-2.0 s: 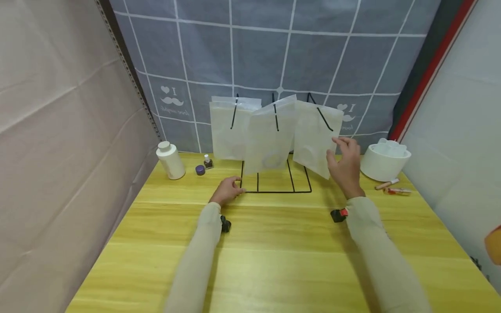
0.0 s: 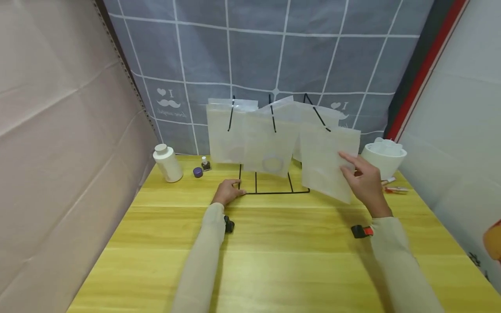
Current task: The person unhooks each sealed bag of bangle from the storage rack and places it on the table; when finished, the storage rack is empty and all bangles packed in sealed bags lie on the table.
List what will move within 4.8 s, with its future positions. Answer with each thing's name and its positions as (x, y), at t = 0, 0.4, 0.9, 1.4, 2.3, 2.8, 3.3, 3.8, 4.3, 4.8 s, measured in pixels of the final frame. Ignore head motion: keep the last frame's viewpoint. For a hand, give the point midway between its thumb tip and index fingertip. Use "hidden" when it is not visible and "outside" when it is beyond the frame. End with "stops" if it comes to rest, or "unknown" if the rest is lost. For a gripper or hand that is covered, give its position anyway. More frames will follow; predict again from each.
sealed white bag with pale bangle: (328, 163) (362, 182) (395, 236) (398, 231) (398, 232) (422, 239) stops
sealed white bag with pink bangle: (321, 117) (321, 117) (321, 117) (321, 117) (321, 117) (321, 117) (309, 138) (310, 143) (316, 149) (321, 161)
right hand: (344, 160) (382, 178) (408, 226) (413, 222) (417, 217) (342, 163) (317, 142) (322, 138) (328, 144) (335, 153)

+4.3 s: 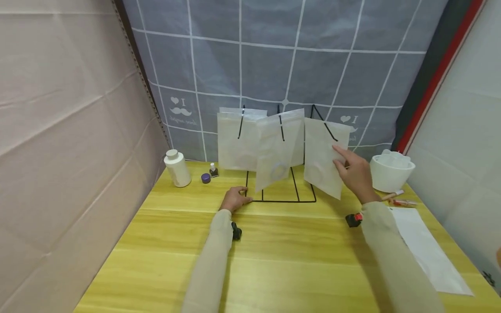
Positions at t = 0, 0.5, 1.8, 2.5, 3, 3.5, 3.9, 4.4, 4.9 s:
sealed white bag with pink bangle: (326, 157) (331, 169) (359, 240) (360, 238) (360, 240) (369, 239) stops
sealed white bag with blue-gray bangle: (275, 155) (275, 155) (275, 155) (275, 155) (275, 155) (275, 155) (275, 156) (279, 161) (286, 164)
right hand: (336, 153) (343, 163) (368, 229) (368, 229) (354, 212) (298, 167) (292, 155) (292, 154) (298, 160)

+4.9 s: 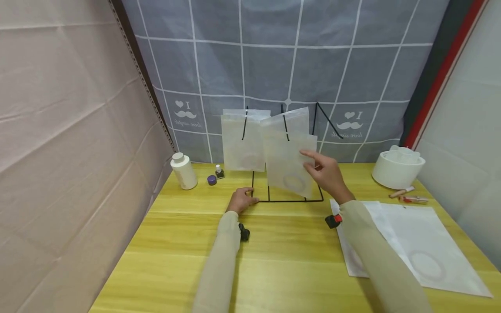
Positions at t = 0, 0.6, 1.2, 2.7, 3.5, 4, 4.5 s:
sealed white bag with blue-gray bangle: (290, 163) (299, 171) (320, 234) (317, 243) stops
sealed white bag with brown bangle: (288, 124) (288, 124) (288, 124) (288, 124) (285, 140) (285, 141) (286, 145)
right hand: (303, 159) (313, 168) (331, 213) (324, 194) (304, 143) (299, 140) (297, 138)

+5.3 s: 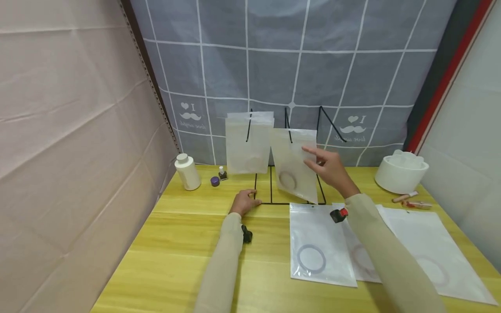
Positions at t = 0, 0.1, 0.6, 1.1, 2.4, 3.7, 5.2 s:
sealed white bag with brown bangle: (295, 164) (296, 166) (290, 205) (275, 243) (269, 241) stops
sealed white bag with pink bangle: (247, 146) (247, 146) (247, 146) (247, 146) (247, 146) (249, 145) (248, 163)
left hand: (259, 197) (259, 197) (257, 198) (256, 198) (255, 197) (232, 138) (234, 150)
right hand: (304, 154) (306, 158) (304, 196) (284, 223) (324, 198) stops

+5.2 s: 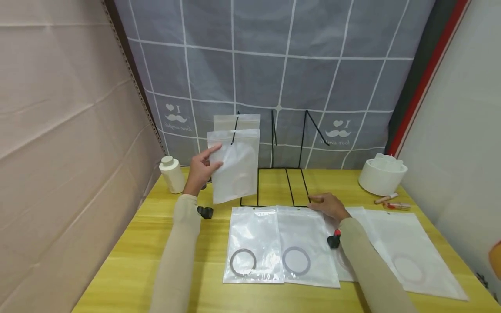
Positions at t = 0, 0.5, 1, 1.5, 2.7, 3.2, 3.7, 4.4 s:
sealed white bag with pink bangle: (234, 166) (229, 178) (217, 211) (206, 243) hidden (214, 245) stops
sealed white bag with purple bangle: (237, 123) (237, 123) (237, 123) (237, 123) (237, 123) (237, 123) (258, 144) (277, 145)
left hand: (220, 153) (214, 164) (199, 196) (194, 224) unknown

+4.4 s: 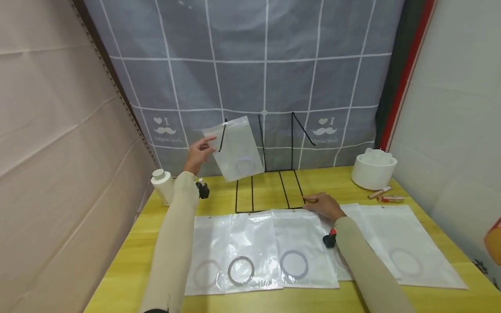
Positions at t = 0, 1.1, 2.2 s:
sealed white bag with purple bangle: (234, 149) (217, 178) (159, 254)
left hand: (213, 142) (208, 165) (153, 228)

